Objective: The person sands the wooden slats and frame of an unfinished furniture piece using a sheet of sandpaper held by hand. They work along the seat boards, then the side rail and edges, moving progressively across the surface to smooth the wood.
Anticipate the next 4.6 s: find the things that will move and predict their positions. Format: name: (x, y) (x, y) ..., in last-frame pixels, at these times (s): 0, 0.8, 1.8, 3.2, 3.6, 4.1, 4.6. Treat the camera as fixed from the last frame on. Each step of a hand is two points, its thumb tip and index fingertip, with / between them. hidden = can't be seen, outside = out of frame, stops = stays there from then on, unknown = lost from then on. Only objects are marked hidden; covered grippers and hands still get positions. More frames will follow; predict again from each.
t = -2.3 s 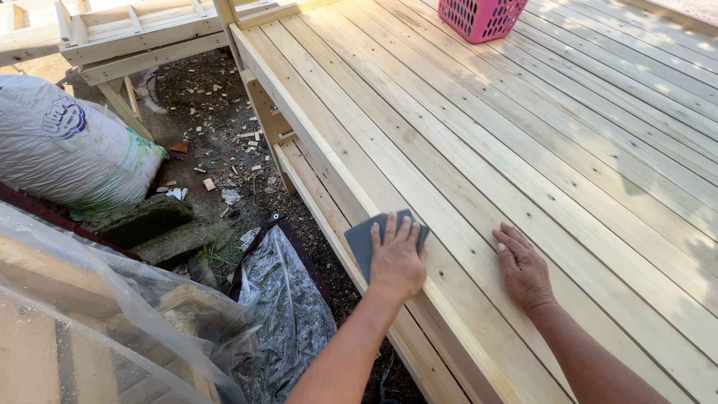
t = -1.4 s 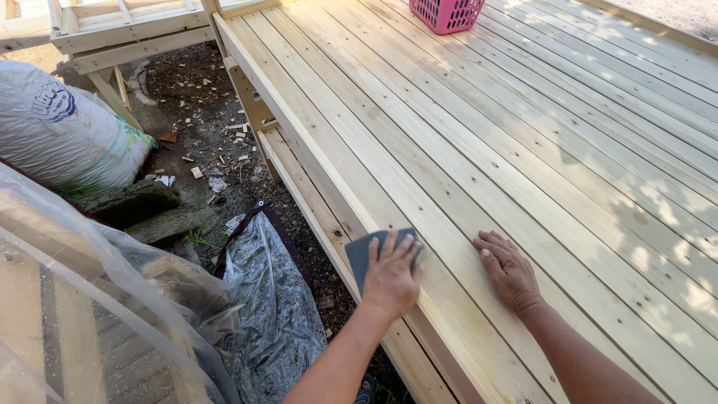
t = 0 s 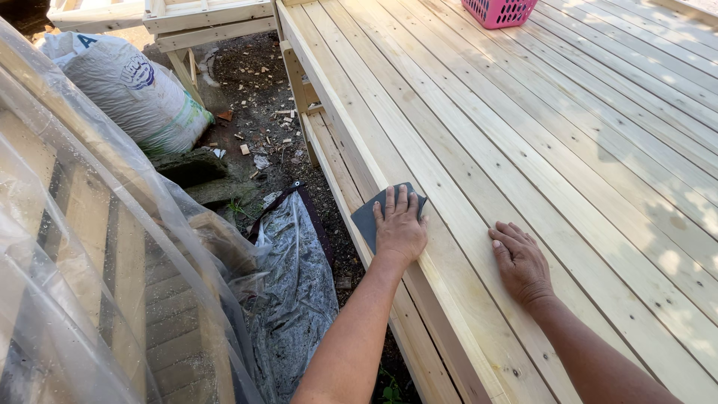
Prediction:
dark gray sandpaper sheet: (384, 213) (403, 255) (399, 251) (345, 147) (344, 149) (358, 140) (367, 167)
left hand: (427, 216)/(415, 192) (453, 267)/(437, 237) (444, 254)/(429, 228) (374, 150)/(362, 131) (369, 153)/(360, 134) (374, 153)/(360, 128) (383, 182)/(362, 157)
right hand: (496, 240)/(490, 229) (494, 245)/(489, 232) (500, 255)/(494, 241) (425, 186)/(423, 170) (424, 173)/(419, 162) (415, 169)/(415, 154) (415, 169)/(417, 154)

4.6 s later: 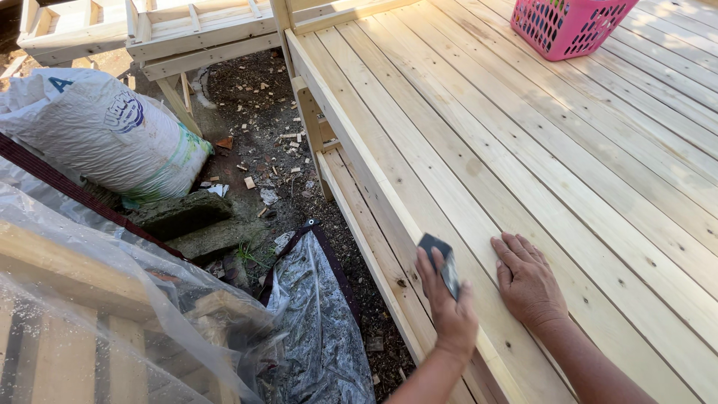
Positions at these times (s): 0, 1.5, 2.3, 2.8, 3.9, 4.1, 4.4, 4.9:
dark gray sandpaper sheet: (440, 260) (407, 268) (414, 294) (417, 304) (431, 334) (462, 380) (450, 372) (412, 305)
left hand: (463, 282)/(432, 248) (418, 271)/(438, 277) (426, 295)/(446, 297) (427, 303)/(447, 304) (439, 335)/(459, 340) (469, 371)/(485, 373) (459, 370)/(483, 372) (421, 310)/(438, 312)

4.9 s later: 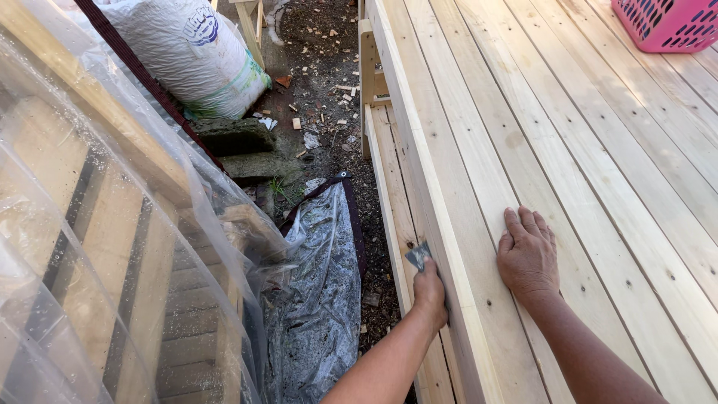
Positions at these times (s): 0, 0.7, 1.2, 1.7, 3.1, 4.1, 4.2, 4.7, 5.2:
dark gray sandpaper sheet: (420, 257) (427, 225) (415, 186) (407, 164) (402, 150) (401, 149) (403, 153) (395, 123) (392, 112)
left hand: (427, 262)/(443, 270) (433, 226)/(433, 216) (419, 183)/(433, 184) (412, 160)/(428, 166) (408, 147)/(413, 146) (406, 146)/(417, 150) (408, 149)/(425, 156) (399, 117)/(413, 123) (395, 106)/(410, 111)
right hand: (506, 230)/(511, 209) (488, 219)/(500, 193) (461, 175)/(469, 152) (455, 155)/(462, 136) (450, 144)/(456, 125) (447, 142)/(453, 123) (446, 141)/(453, 123) (446, 144)/(453, 125) (439, 113)/(444, 96)

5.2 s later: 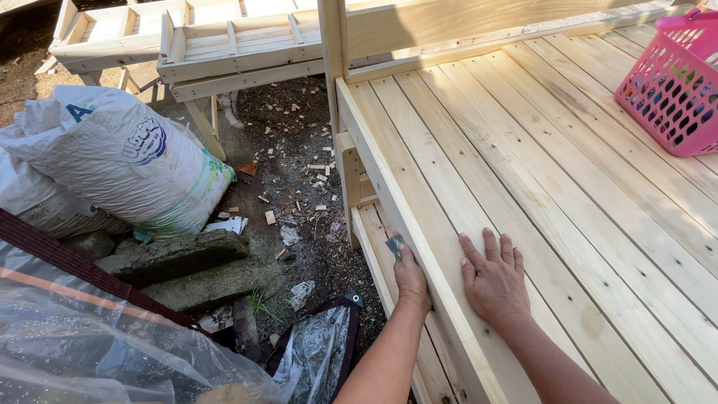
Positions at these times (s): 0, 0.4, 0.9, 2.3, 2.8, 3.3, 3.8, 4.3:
dark gray sandpaper sheet: (397, 247) (407, 262) (394, 230) (423, 266) (404, 227) (387, 190) (366, 148) (354, 124)
left hand: (402, 244)/(417, 240) (412, 261)/(410, 247) (400, 227)/(397, 215) (467, 280)/(445, 250) (439, 242)/(423, 215) (417, 192)/(401, 170) (393, 153)/(381, 134) (378, 128)/(368, 111)
right hand: (464, 260)/(464, 233) (457, 238)/(457, 215) (458, 231)/(461, 207) (480, 219)/(475, 213) (477, 219)/(468, 216) (476, 222)/(470, 218) (443, 193)/(445, 186) (421, 163)/(426, 154)

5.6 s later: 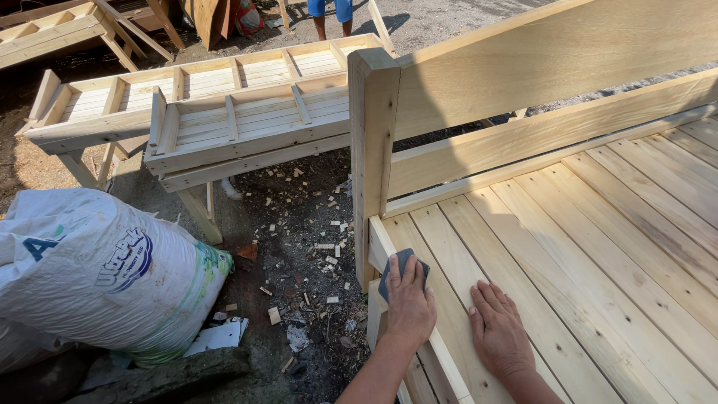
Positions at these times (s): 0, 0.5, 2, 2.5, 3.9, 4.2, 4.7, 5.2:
dark gray sandpaper sheet: (402, 274) (418, 289) (436, 385) (432, 379) outside outside outside outside
left hand: (428, 290)/(414, 263) (438, 304)/(417, 275) (443, 387)/(447, 367) (441, 382)/(461, 377) outside outside outside outside
right hand: (474, 307)/(477, 286) (473, 307)/(475, 286) (475, 334)/(474, 308) (482, 361)/(478, 330) (493, 390)/(483, 359) (492, 390)/(483, 359) (493, 387)/(484, 358) (491, 393)/(481, 359)

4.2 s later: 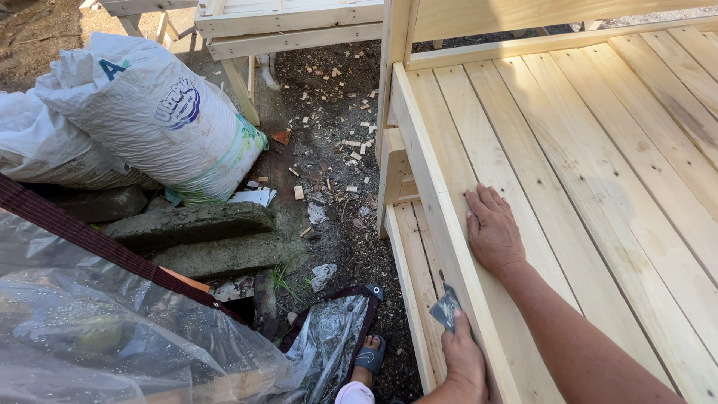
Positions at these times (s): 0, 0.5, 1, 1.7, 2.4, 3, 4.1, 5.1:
dark gray sandpaper sheet: (447, 309) (447, 330) (428, 239) (405, 162) (420, 198) (400, 124) (383, 160) (386, 162)
left hand: (453, 308)/(470, 317) (453, 328)/(473, 337) (435, 235)/(451, 240) (413, 159)/(428, 168) (426, 194)/(432, 194) (409, 120)/(415, 122) (401, 145)/(396, 149) (401, 145)/(394, 151)
right hand: (471, 211)/(470, 191) (472, 210)/(471, 192) (470, 214)/(468, 191) (459, 181)/(459, 159) (450, 139)/(450, 119) (449, 129)/(450, 113) stops

